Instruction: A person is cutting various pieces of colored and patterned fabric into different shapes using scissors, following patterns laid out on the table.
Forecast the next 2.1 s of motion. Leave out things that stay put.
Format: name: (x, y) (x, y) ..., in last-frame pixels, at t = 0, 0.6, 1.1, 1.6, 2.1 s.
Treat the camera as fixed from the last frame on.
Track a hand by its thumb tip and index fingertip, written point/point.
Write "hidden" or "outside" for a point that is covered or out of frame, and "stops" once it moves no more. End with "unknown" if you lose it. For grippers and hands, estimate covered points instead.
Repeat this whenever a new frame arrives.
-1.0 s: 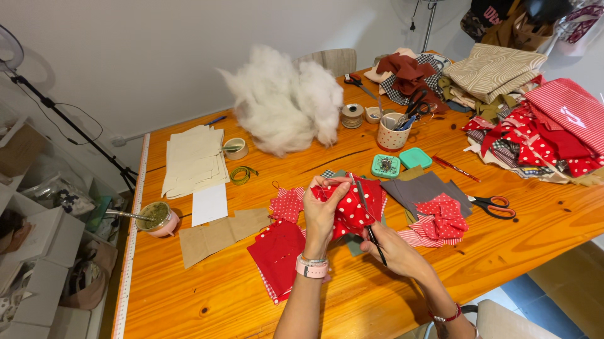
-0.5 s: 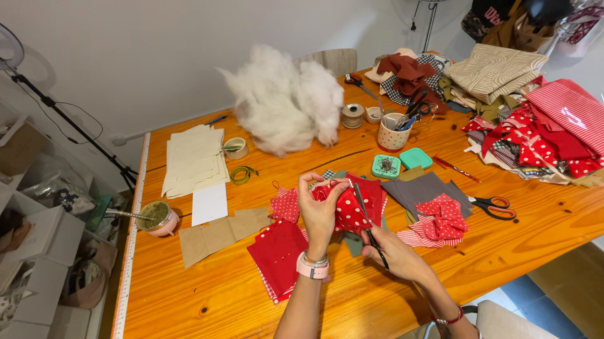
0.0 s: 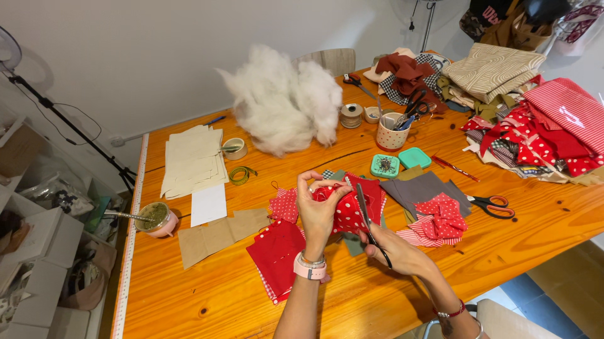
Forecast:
large black-handled scissors: (369, 224) (367, 215) (398, 174) (423, 174) (415, 179)
red fabric piece with white polka dots: (344, 209) (348, 210) (356, 213) (357, 213) (361, 214)
left hand: (351, 185)/(322, 179) (352, 183)/(323, 179) (359, 194)/(350, 175) (355, 185)/(352, 187) (365, 195)/(362, 188)
right hand: (365, 246)/(368, 245) (361, 239)/(352, 217) (358, 201)/(378, 191) (374, 187)/(397, 188) (371, 200)/(390, 196)

